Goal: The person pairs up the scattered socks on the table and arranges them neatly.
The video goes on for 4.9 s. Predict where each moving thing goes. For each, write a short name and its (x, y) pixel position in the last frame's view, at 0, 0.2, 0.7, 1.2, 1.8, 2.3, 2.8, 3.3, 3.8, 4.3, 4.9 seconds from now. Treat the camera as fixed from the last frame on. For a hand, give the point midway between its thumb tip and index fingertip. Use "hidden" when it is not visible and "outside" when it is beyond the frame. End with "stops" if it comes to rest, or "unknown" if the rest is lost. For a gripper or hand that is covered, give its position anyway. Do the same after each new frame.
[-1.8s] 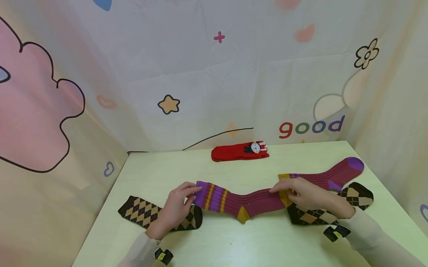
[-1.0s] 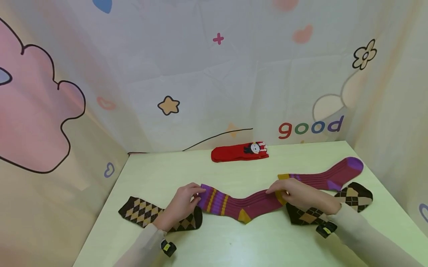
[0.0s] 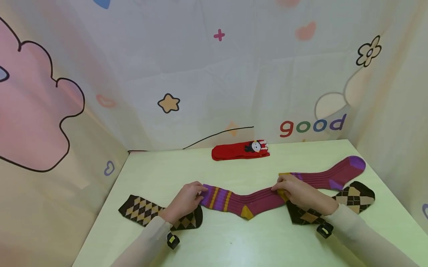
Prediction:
left hand: (209, 190) (209, 189) (208, 190) (209, 189) (209, 189) (209, 189) (211, 190) (218, 186) (231, 179) (250, 169) (272, 166)
right hand: (276, 187) (275, 187) (273, 188) (272, 190) (272, 190) (272, 190) (272, 190) (277, 188) (284, 177) (292, 168) (304, 165)

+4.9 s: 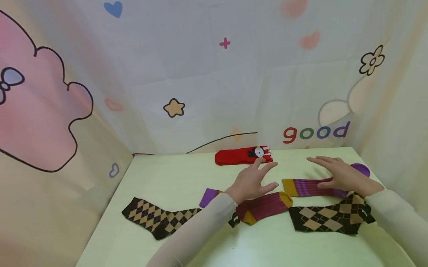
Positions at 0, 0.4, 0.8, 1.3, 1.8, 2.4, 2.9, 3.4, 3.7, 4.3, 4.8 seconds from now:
maroon sock with yellow cuff and purple toe: (317, 188) (317, 188) (317, 188) (317, 188) (317, 188) (317, 188) (317, 188) (330, 184) (330, 183) (332, 184) (333, 185)
left hand: (276, 171) (284, 169) (292, 170) (296, 172) (299, 181) (294, 186) stops
right hand: (308, 170) (314, 168) (321, 167) (329, 168) (333, 169) (333, 170) (334, 171) (335, 173) unknown

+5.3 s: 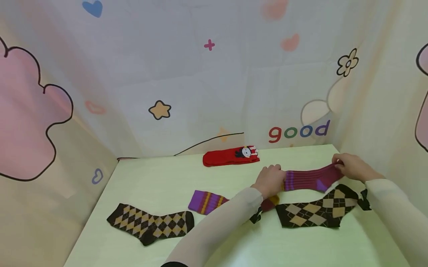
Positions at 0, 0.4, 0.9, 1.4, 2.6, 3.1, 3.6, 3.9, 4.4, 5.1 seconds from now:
maroon sock with yellow cuff and purple toe: (314, 179) (313, 173) (304, 168) (296, 165) (274, 166) (266, 169) (258, 171) (253, 173) (247, 180) (240, 189)
left hand: (281, 180) (279, 176) (271, 172) (262, 167) (238, 166) (229, 168) (220, 170) (215, 172) (208, 175) (201, 184)
right hand: (328, 164) (330, 161) (323, 156) (317, 153) (301, 156) (293, 159) (287, 162) (282, 163) (276, 169) (269, 176)

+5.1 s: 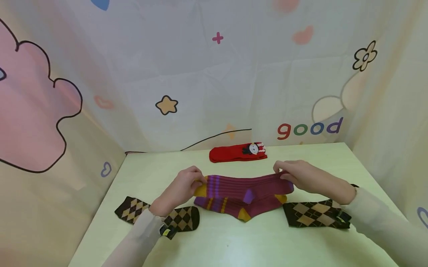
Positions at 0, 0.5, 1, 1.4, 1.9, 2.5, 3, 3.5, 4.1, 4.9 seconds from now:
maroon sock with yellow cuff and purple toe: (247, 187) (244, 195) (243, 200) stops
left hand: (207, 181) (204, 186) (204, 190) (206, 192) (207, 191) (207, 187) (208, 188) (208, 189) (208, 189) (220, 187)
right hand: (277, 175) (272, 181) (270, 184) (268, 186) (266, 187) (265, 186) (264, 186) (265, 188) (265, 188) (257, 185)

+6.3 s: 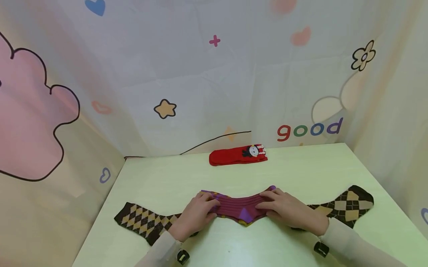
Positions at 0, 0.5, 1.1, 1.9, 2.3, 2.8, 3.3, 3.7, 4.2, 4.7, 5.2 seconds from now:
maroon sock with purple cuff and yellow toe: (243, 223) (243, 222) (244, 210) (243, 195) (242, 190) (242, 184) stops
maroon sock with yellow cuff and purple toe: (243, 206) (244, 205) (244, 195) (243, 183) (242, 178) (242, 174) stops
left hand: (220, 204) (220, 202) (223, 193) (224, 183) (222, 178) (221, 175) stops
right hand: (261, 205) (262, 203) (264, 193) (263, 180) (264, 176) (262, 171) stops

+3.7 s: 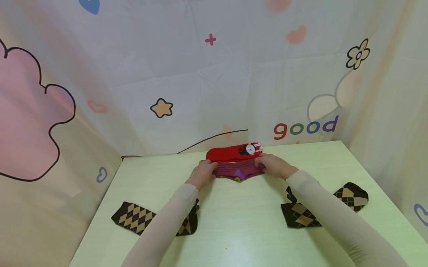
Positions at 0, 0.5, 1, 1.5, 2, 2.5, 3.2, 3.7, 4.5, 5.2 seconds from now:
left hand: (218, 171) (218, 171) (218, 171) (217, 171) (214, 169) (197, 169) (173, 177) (158, 183) (144, 193) (143, 199)
right hand: (259, 167) (259, 167) (259, 168) (258, 167) (254, 164) (245, 164) (234, 171) (224, 175) (205, 186) (188, 198)

